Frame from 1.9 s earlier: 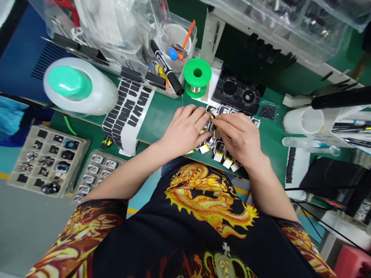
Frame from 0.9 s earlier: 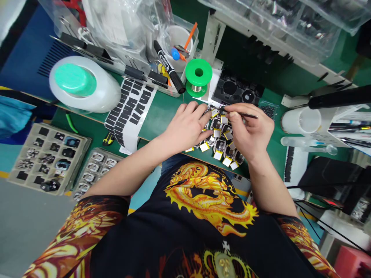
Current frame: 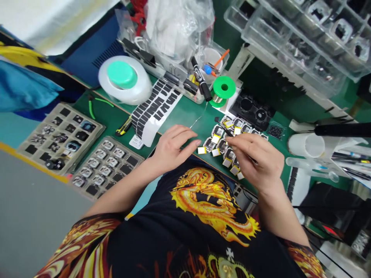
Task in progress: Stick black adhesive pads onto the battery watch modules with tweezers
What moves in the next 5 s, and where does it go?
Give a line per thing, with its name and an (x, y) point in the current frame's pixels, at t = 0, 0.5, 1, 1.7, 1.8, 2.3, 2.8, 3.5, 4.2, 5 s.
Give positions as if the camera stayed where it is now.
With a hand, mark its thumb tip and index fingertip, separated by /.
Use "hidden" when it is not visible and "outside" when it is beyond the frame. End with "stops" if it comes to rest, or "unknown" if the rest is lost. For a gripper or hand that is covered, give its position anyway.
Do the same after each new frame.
black metal tweezers: (237, 144) (203, 129) (174, 118) (169, 116) (170, 116) (172, 117) (172, 117) (175, 117) (214, 132) (256, 139)
small black adhesive pad: hidden hidden hidden hidden hidden hidden hidden (154, 118) (191, 127) hidden
left hand: (200, 143)/(199, 139) (170, 141)/(171, 139) (163, 142)/(163, 134) (163, 141)/(163, 133) (162, 141)/(162, 133) (162, 140)/(162, 133) (162, 140)/(162, 133) (162, 137)/(162, 132) (162, 138)/(159, 135) (226, 154)/(222, 153)
right hand: (234, 148)/(226, 141) (199, 130)/(190, 126) (169, 118)/(166, 118) (163, 115)/(165, 114) (164, 116)/(166, 115) (167, 118)/(166, 116) (167, 117)/(167, 116) (168, 117)/(167, 116) (206, 133)/(202, 128) (250, 134)/(245, 130)

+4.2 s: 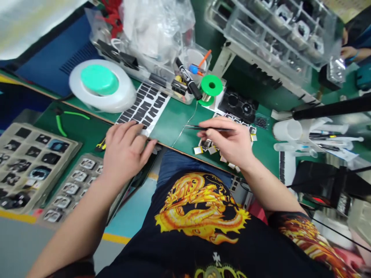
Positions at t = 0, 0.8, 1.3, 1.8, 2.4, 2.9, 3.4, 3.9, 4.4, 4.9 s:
black metal tweezers: (211, 128) (247, 130) stops
left hand: (154, 144)/(150, 142) (222, 149)/(219, 149) (227, 143)/(220, 139) (225, 141)/(219, 138) (228, 143)/(229, 127) (229, 142)/(230, 128) (227, 143)/(230, 129) stops
right hand: (203, 130)/(199, 126) (241, 127)/(236, 124) (240, 128)/(235, 125) (240, 127)/(236, 125) (240, 128)/(236, 125) (242, 128)/(238, 124) (240, 129)/(236, 125) (240, 129)/(235, 125) (239, 130)/(235, 126) (241, 128)/(237, 124)

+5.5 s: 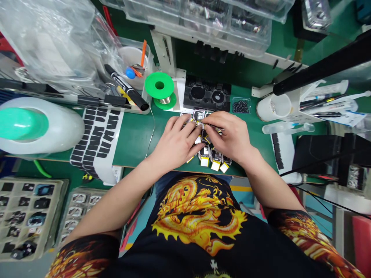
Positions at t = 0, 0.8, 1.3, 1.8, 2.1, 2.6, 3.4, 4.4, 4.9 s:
black metal tweezers: (213, 127) (210, 131) (218, 126) (231, 116) (232, 125) (211, 144) (115, 156) stops
left hand: (202, 144)/(204, 129) (202, 144)/(202, 129) (203, 144)/(204, 128) (203, 144)/(205, 129) (203, 145)/(201, 132) (156, 168)/(154, 162) (112, 177)/(114, 183) (114, 176)/(113, 184) (119, 170)/(114, 179)
right hand: (207, 125)/(200, 123) (205, 130)/(197, 127) (211, 122)/(203, 118) (221, 109)/(213, 106) (222, 121)/(215, 115) (199, 141)/(197, 138) (102, 157)/(106, 155) (100, 158)/(107, 154) (103, 157)/(105, 156)

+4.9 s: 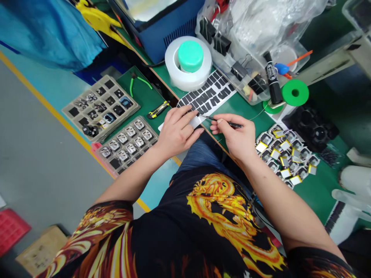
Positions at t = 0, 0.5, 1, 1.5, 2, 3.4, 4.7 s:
black metal tweezers: (223, 122) (221, 123) (223, 126) (265, 152) (330, 175) (339, 174) (314, 173)
small black adhesive pad: hidden hidden hidden (240, 136) (290, 159) (322, 158) hidden
left hand: (202, 132)/(191, 135) (202, 132)/(200, 123) (202, 131)/(206, 119) (204, 134)/(207, 121) (185, 110)/(190, 102) (291, 172)/(296, 163) (283, 168)/(291, 160)
right hand: (216, 117)/(214, 117) (215, 119)/(212, 119) (216, 122)/(213, 122) (258, 148)/(256, 142) (323, 172)/(323, 166) (328, 164)/(325, 160) (307, 165)/(306, 158)

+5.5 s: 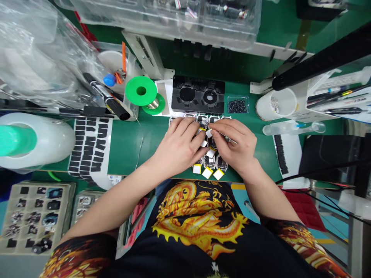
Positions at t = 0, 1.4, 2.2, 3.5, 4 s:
black metal tweezers: (223, 136) (224, 154) (97, 193) (106, 187) (105, 186)
left hand: (205, 148)/(206, 135) (180, 171)/(180, 160) (68, 198)/(85, 200) (67, 185)/(98, 172) (64, 186)/(95, 175)
right hand: (214, 131)/(206, 127) (207, 146)/(200, 145) (92, 191)/(83, 196) (102, 186)/(90, 190) (102, 186)/(90, 189)

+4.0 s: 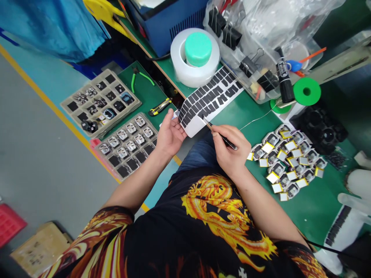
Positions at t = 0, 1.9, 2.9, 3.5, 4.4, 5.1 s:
black metal tweezers: (221, 136) hidden (337, 190) (333, 188) (355, 192) (341, 187)
left hand: (172, 107)/(184, 115) (222, 143)/(217, 146) (302, 179)/(301, 171) (300, 177)/(305, 167) stops

